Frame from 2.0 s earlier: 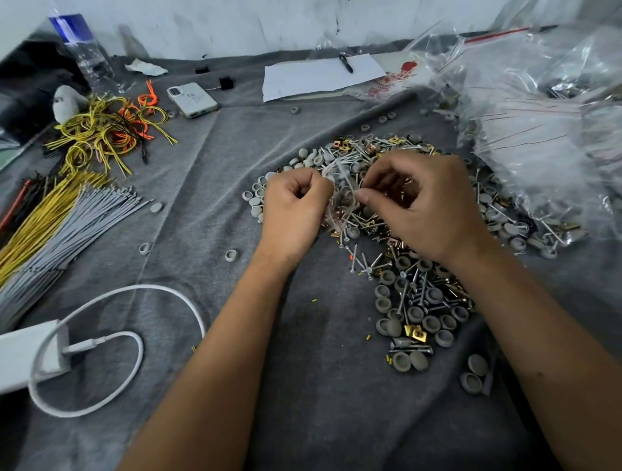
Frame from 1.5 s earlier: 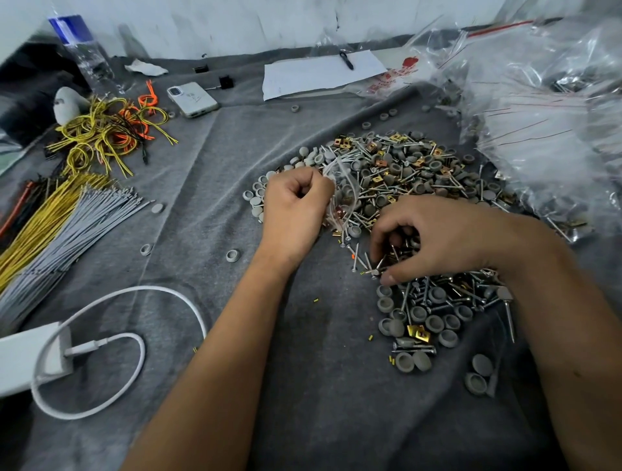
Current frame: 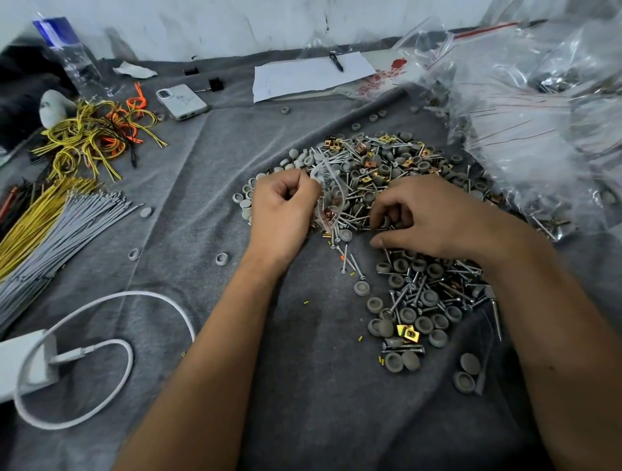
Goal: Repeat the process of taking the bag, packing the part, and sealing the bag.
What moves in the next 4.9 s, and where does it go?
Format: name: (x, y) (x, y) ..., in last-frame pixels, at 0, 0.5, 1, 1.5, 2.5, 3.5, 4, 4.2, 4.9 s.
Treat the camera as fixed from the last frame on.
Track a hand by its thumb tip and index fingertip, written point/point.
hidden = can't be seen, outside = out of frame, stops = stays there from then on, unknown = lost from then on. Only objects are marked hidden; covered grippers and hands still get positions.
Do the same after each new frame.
clear zip bag of screws, caps and clips: (330, 196) (331, 197) (332, 197) (324, 192) (327, 196) (333, 151) (384, 156) (402, 161) (356, 197)
left hand: (313, 188)/(302, 212) (315, 186)/(305, 211) (321, 190)/(315, 213) (305, 182)/(297, 208) (313, 185)/(306, 210) (297, 145)/(335, 159) (351, 195)/(375, 206) (337, 175)/(355, 193) (312, 170)/(317, 186)
right hand: (368, 243)/(370, 230) (370, 246)/(374, 240) (346, 193)/(359, 197) (364, 198)/(361, 182) (346, 188)/(336, 167) (378, 81)/(360, 83) (409, 117)/(400, 125) (423, 122)/(421, 132) (366, 175)/(363, 193)

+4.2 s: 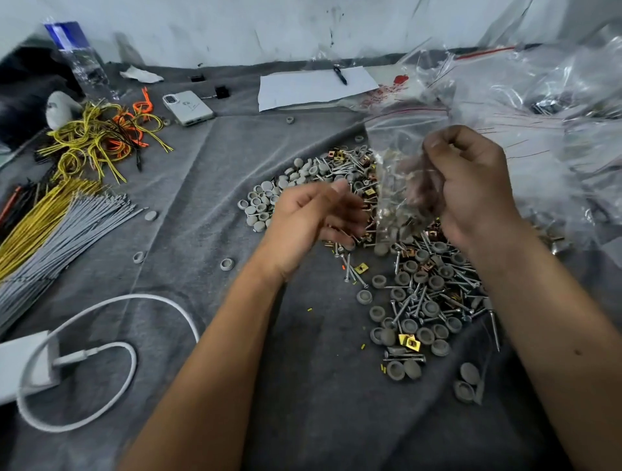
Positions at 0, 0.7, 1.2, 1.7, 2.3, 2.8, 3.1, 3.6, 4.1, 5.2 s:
clear zip bag of screws, caps and clips: (406, 175) (361, 208) (358, 239) (354, 240) (350, 249) (350, 250) (347, 253) (349, 248) (349, 245) (353, 249)
left hand: (344, 186)/(360, 204) (318, 180)/(323, 196) (330, 183)/(329, 200) (335, 193)/(321, 180) (352, 198)/(332, 186) (352, 198)/(336, 184) (352, 201)/(333, 185) (338, 204)/(320, 186) (332, 201)/(313, 187) (344, 200)/(330, 185)
right hand: (427, 139)/(425, 149) (371, 188)/(367, 204) (382, 177)/(380, 192) (382, 176)/(378, 190) (361, 190)/(357, 197) (363, 191)/(359, 195) (361, 194)/(355, 201) (371, 188)/(367, 195) (372, 184)/(370, 192) (354, 200)/(351, 197)

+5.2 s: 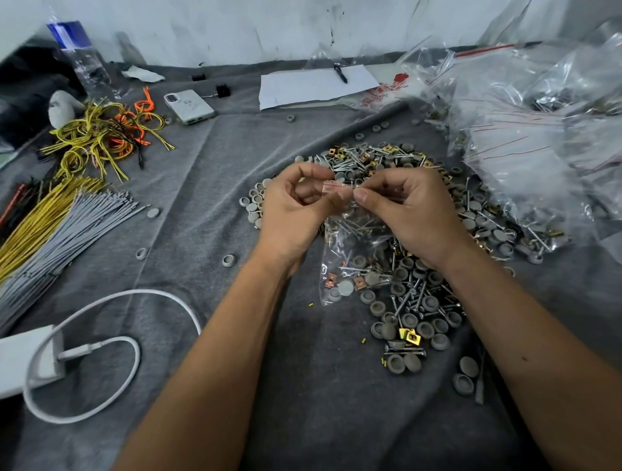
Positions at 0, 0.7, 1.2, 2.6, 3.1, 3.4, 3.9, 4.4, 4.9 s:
clear zip bag of screws, caps and clips: (354, 245) (346, 240) (350, 187) (530, 157) stops
small clear zip bag: hidden hidden hidden hidden outside outside (531, 139) (315, 198) (341, 180)
left hand: (345, 196)/(331, 181) (335, 194)/(319, 185) (324, 174)/(318, 171) outside outside outside (502, 153)/(491, 141) (288, 175)/(265, 169) (352, 182)/(355, 197)
right hand: (355, 196)/(352, 193) (367, 189)/(367, 190) (379, 166)/(373, 181) outside outside outside (580, 123)/(585, 113) (352, 195)/(351, 211) (354, 202)/(370, 210)

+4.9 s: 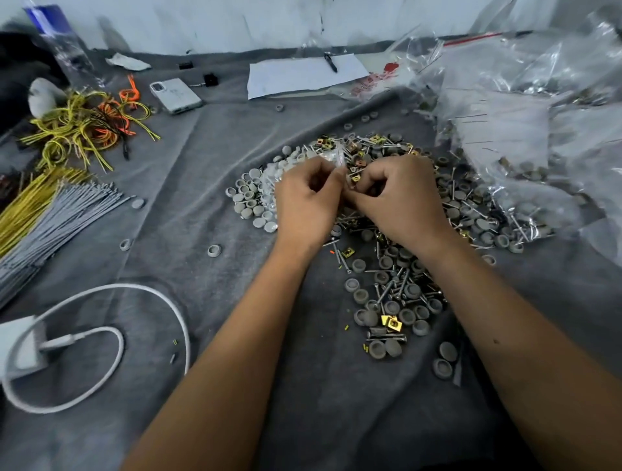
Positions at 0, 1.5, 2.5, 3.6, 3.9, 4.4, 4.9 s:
small clear zip bag: (326, 170) (350, 168) (261, 134) (307, 162) (303, 158) (315, 171) (305, 155)
left hand: (337, 172)/(340, 187) (353, 199)/(354, 194) (268, 168)/(270, 161) (333, 188)/(323, 192) (319, 169)/(318, 181) (321, 169)/(322, 184) (301, 160)/(301, 171)
right hand: (339, 192)/(355, 200) (357, 177)/(359, 194) (331, 245)/(336, 233) (350, 190)/(353, 183) (343, 199)/(333, 188) (349, 212)/(338, 197) (349, 180)/(359, 161)

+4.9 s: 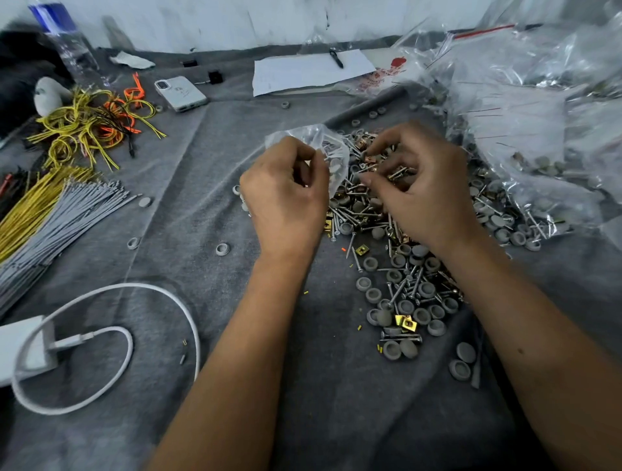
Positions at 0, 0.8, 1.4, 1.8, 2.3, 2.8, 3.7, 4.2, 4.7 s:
small clear zip bag: (316, 151) (319, 173) (326, 175) (334, 172) (334, 172) (334, 161) (325, 169) (332, 167) (323, 155)
long silver screw: hidden (344, 243) (344, 243) (344, 243) (344, 243) (344, 243) (344, 243) (355, 187) hidden
left hand: (311, 156)/(311, 167) (317, 186)/(315, 189) (315, 182)/(315, 194) (337, 177)/(332, 191) (333, 176)/(329, 189) (349, 172)/(346, 190) (316, 165)/(319, 180) (328, 167)/(328, 183) (353, 172)/(349, 188)
right hand: (361, 176)/(371, 157) (348, 219)/(362, 198) (371, 182)/(373, 185) (369, 174)/(367, 163) (368, 173)/(368, 170) (365, 190)/(366, 183) (349, 244)/(351, 230) (366, 187)/(366, 182) (359, 197)/(357, 181)

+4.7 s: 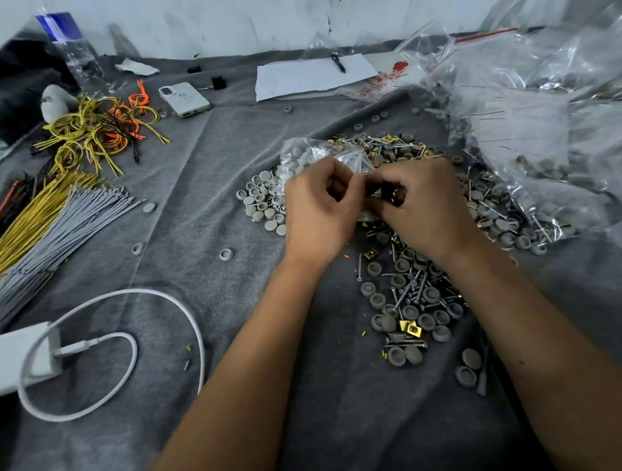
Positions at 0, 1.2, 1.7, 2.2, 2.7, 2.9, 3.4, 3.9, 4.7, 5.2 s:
small clear zip bag: (326, 160) (316, 168) (323, 164) (327, 158) (323, 166) (317, 169) (306, 172) (325, 172) (340, 182) (294, 169)
left hand: (356, 176)/(352, 193) (301, 165)/(308, 178) (332, 170)/(330, 189) (356, 175)/(351, 192) (324, 165)/(326, 183) (301, 161)/(306, 177) (285, 161)/(285, 181) (322, 167)/(321, 184) (337, 170)/(333, 188) (272, 156)/(271, 175)
right hand: (362, 201)/(360, 186) (339, 236)/(344, 221) (366, 174)/(364, 167) (360, 196)/(363, 185) (362, 188)/(363, 176) (354, 218)/(348, 203) (338, 240)/(343, 231) (360, 183)/(363, 177) (359, 178)/(373, 175) (344, 226)/(348, 211)

